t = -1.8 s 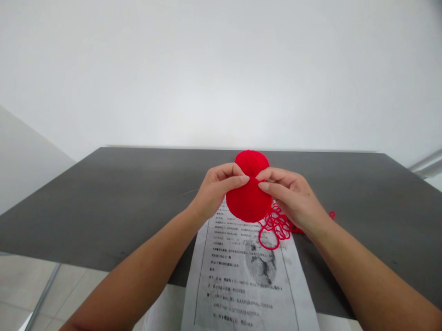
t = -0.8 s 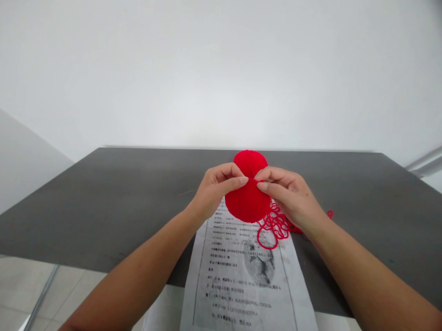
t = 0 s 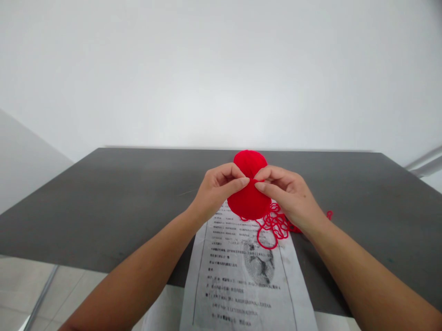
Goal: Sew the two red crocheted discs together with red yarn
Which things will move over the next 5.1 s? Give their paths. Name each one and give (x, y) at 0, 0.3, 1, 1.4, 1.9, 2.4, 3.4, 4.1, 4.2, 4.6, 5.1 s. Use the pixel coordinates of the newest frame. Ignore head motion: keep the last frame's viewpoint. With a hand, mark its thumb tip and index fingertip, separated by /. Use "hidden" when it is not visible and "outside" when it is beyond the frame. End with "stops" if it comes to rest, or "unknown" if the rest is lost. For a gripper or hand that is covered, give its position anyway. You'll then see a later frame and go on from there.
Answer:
left hand: (253, 179)/(242, 187) (252, 180)/(243, 187) (251, 178)/(240, 185) (250, 177)/(240, 184) (251, 178)/(240, 185) (252, 179)/(244, 186) (253, 176)/(245, 184) stops

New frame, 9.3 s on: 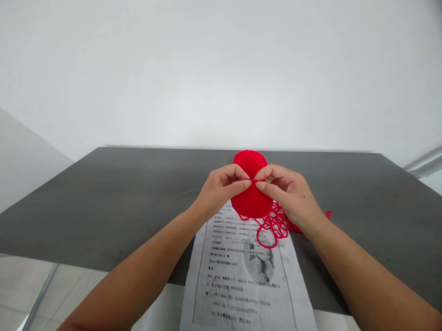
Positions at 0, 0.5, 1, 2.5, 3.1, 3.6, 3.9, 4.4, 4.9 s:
pair of red crocheted discs: (252, 198) (251, 199) (252, 198) (252, 198) (252, 196) (250, 195) (250, 193) (246, 192) (246, 191)

